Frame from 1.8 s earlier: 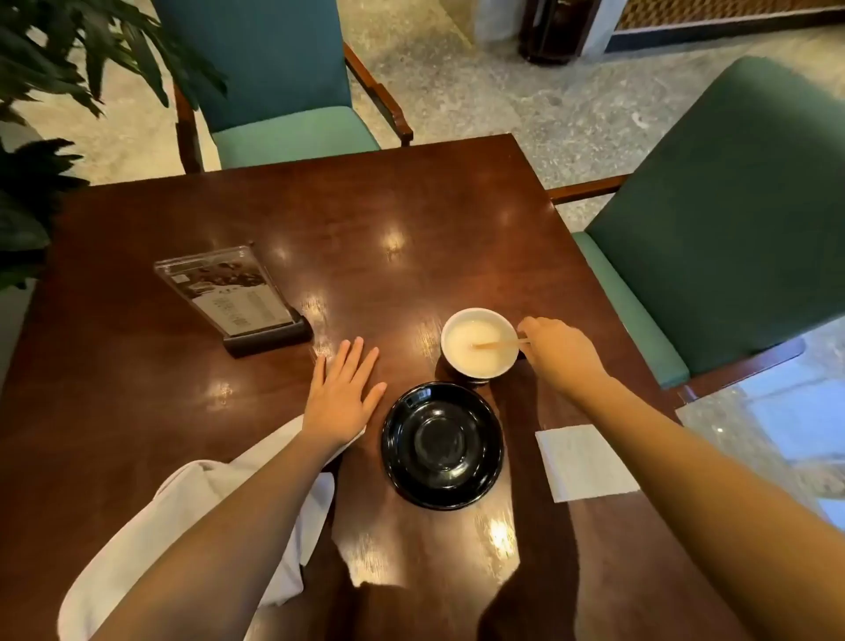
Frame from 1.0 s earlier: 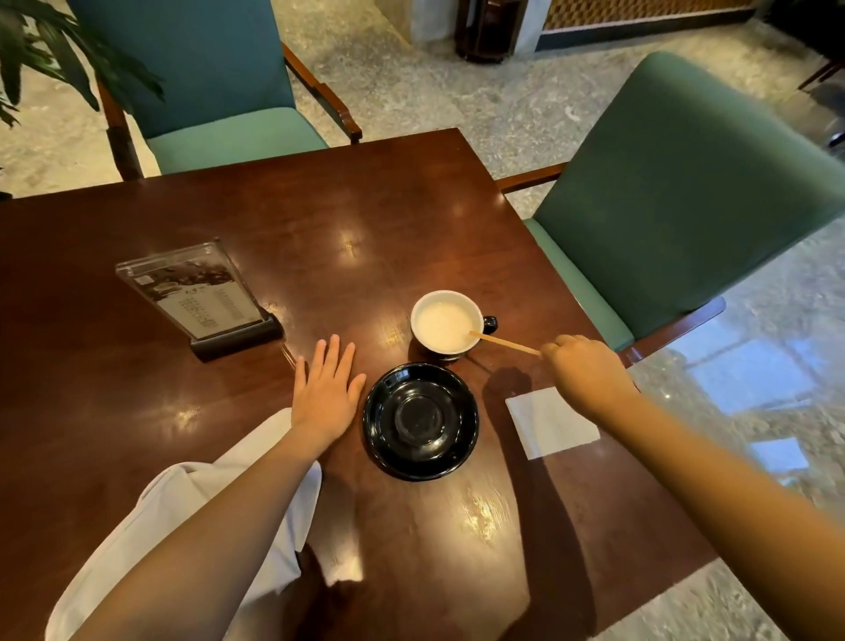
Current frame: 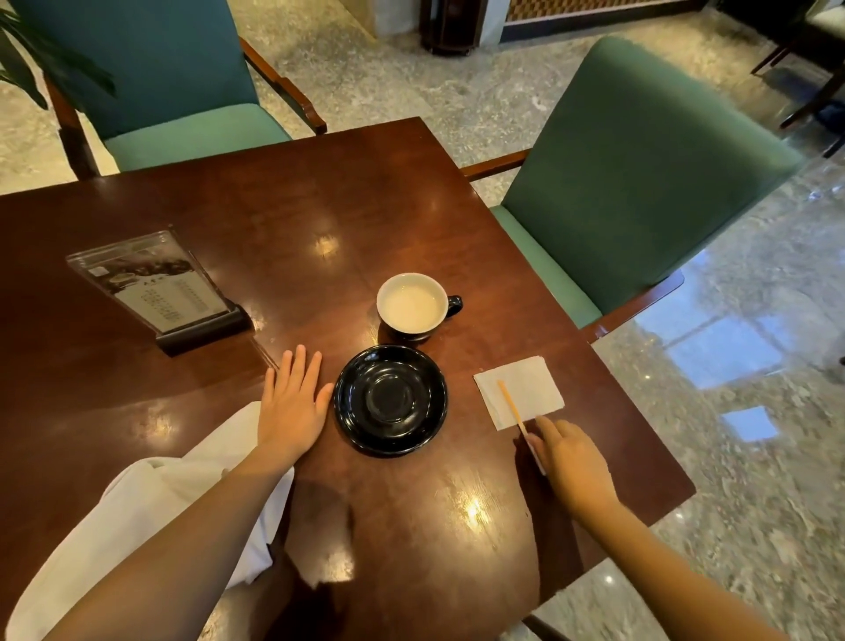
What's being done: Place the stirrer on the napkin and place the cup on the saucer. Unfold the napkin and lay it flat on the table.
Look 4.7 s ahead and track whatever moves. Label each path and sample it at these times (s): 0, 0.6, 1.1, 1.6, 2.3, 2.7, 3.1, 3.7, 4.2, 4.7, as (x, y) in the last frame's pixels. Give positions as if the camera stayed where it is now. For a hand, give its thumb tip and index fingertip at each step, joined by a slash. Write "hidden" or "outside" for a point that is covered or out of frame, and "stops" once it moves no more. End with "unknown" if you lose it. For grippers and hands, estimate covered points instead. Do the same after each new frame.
black cup with white interior: (412, 305) (412, 305) (412, 305) (402, 328) (390, 385) (386, 391) stops
white cloth napkin: (148, 509) (148, 509) (148, 509) (148, 509) (148, 509) (135, 569) outside outside outside outside
left hand: (328, 382)/(314, 351) (329, 381)/(311, 357) (331, 380)/(314, 359) (302, 420)/(277, 387) (293, 434)/(274, 403) (274, 427)/(265, 430) (230, 448)/(211, 455) outside outside unknown
right hand: (530, 433)/(534, 422) (454, 291)/(450, 311) (449, 299)/(458, 318) (445, 315)/(456, 335) (429, 364)/(443, 380) (431, 342)/(432, 348) (235, 437)/(233, 422) outside outside outside

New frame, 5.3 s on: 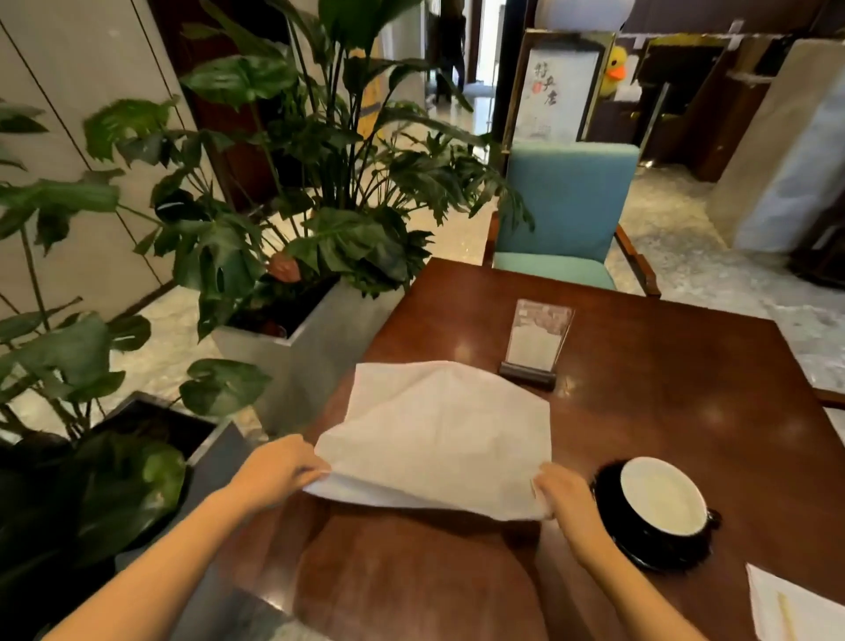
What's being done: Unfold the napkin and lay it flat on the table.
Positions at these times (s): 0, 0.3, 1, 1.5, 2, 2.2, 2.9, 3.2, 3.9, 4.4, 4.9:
white cloth napkin: (438, 439) (441, 487) (428, 516) (433, 512) (435, 508) stops
left hand: (329, 469)/(316, 477) (325, 553)/(312, 555) (397, 459)/(380, 437) (396, 460)/(381, 435) (397, 462)/(382, 436) (397, 461)/(382, 435) (423, 416)/(407, 392) (374, 412)/(360, 395) (359, 549)/(341, 522) (423, 574)/(409, 534) (426, 573)/(407, 533)
right hand: (533, 477)/(545, 492) (528, 571)/(548, 594) (401, 464)/(403, 438) (517, 415)/(533, 400) (522, 408)/(526, 404) (557, 398)/(556, 385) (493, 410)/(507, 390) (517, 408)/(534, 392) (453, 493)/(451, 462) (464, 628)/(448, 584) outside

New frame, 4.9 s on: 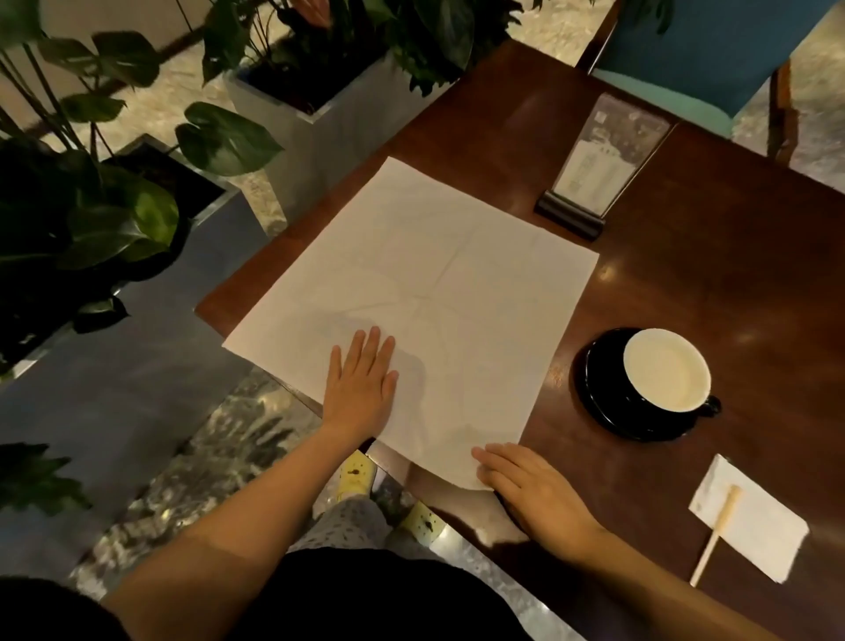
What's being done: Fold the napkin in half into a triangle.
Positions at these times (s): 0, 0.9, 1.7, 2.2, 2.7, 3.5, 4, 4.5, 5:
white cloth napkin: (420, 315) (424, 270) (395, 252) (413, 247) (432, 252) (407, 246) (409, 242) (427, 232) (432, 232)
left hand: (393, 370)/(385, 334) (393, 214)/(396, 219) (361, 180)/(371, 181) (405, 202)/(406, 181) (411, 210)/(411, 182) (297, 320)/(310, 298) (240, 324)/(295, 293) (258, 214)/(267, 215) (363, 146)/(366, 152)
right hand: (487, 486)/(474, 473) (440, 181)/(440, 184) (414, 151)/(408, 160) (419, 225)/(430, 200) (534, 248)/(557, 232) (436, 284)/(441, 250) (405, 303)/(397, 276) (420, 304)/(420, 301) (429, 295)/(427, 307)

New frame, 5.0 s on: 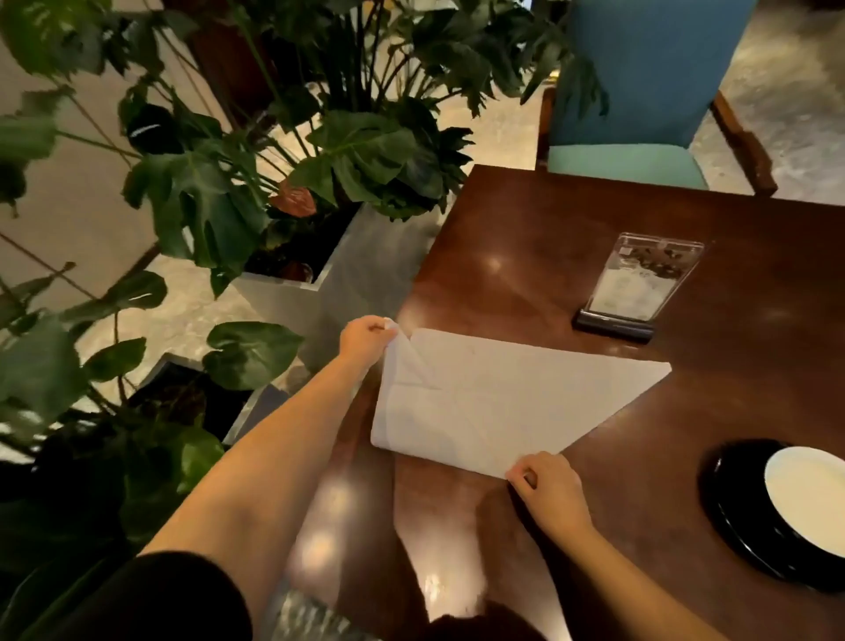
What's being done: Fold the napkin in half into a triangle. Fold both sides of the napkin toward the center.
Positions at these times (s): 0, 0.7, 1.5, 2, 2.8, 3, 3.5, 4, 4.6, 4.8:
white cloth napkin: (488, 397) (503, 397) (506, 400) (486, 419) (487, 427) (482, 432) (481, 423) (450, 405) (439, 403) (445, 398)
left hand: (390, 331)/(393, 333) (432, 392)/(437, 364) (458, 384)/(463, 350) (467, 354)/(463, 318) (441, 526)/(448, 522) (421, 532)/(432, 523) (432, 511)/(427, 503) (430, 498)/(426, 503) (444, 456)/(423, 432) (429, 455)/(413, 438)
right hand: (509, 467)/(514, 485) (430, 433)/(437, 397) (481, 500)/(488, 459) (431, 502)/(431, 458) (623, 496)/(603, 477) (631, 504)/(619, 491) (598, 393)/(592, 397) (481, 313)/(474, 324) (433, 401)/(423, 383) (425, 441)/(406, 415)

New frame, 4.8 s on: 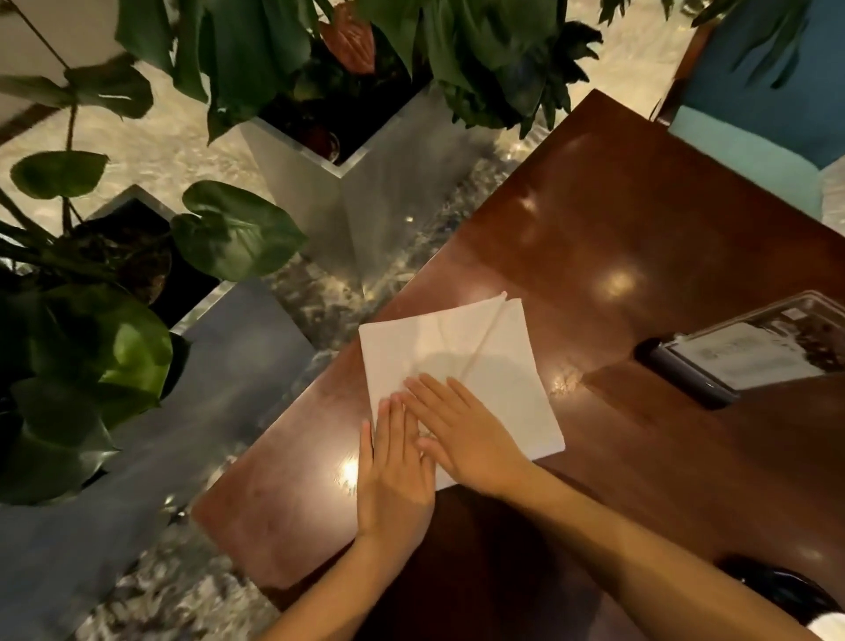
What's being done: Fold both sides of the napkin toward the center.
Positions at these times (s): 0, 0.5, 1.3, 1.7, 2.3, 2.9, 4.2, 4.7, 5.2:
white cloth napkin: (459, 386) (454, 392) (458, 387) (459, 394) (460, 392) (461, 402) (470, 450) (493, 429) (547, 360)
left hand: (418, 447)/(404, 414) (427, 448)/(403, 415) (426, 449)/(405, 414) (427, 443)/(407, 413) (427, 440)/(403, 409) (424, 480)/(413, 432) (364, 414)/(364, 422) (363, 365)/(364, 369) (413, 275)/(406, 300)
right hand: (419, 431)/(406, 388) (465, 312)/(473, 276) (444, 408)/(450, 358) (504, 327)/(517, 288) (472, 432)/(484, 383) (537, 482)/(544, 440) (575, 448)/(578, 454) (633, 424)/(631, 415) (699, 374)/(694, 387)

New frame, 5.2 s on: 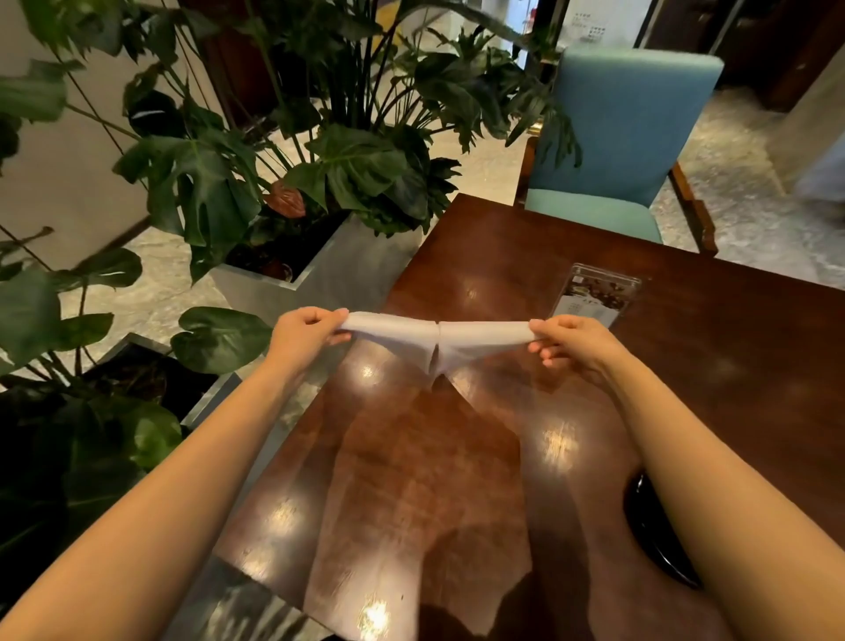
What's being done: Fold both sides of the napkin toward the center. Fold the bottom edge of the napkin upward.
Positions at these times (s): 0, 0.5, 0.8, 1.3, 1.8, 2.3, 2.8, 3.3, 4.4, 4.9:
white cloth napkin: (438, 341) (434, 426) (436, 444) (435, 445) (435, 447) (434, 449) (434, 450) (427, 446) (441, 435) (437, 431)
left hand: (344, 312)/(343, 327) (344, 447)/(343, 450) (349, 475)/(342, 482) (405, 421)/(406, 418) (410, 421)/(419, 410) (415, 413)/(414, 410) (419, 412)/(416, 410) (385, 423)/(392, 423) (434, 447)/(448, 428) (421, 429)/(434, 415)
right hand: (527, 324)/(529, 333) (523, 443)/(529, 451) (520, 471)/(528, 479) (465, 407)/(458, 419) (449, 408)/(444, 407) (440, 396)/(434, 399) (426, 401)/(428, 400) (425, 394)/(425, 395) (416, 386)/(419, 388) (433, 424)/(436, 399)

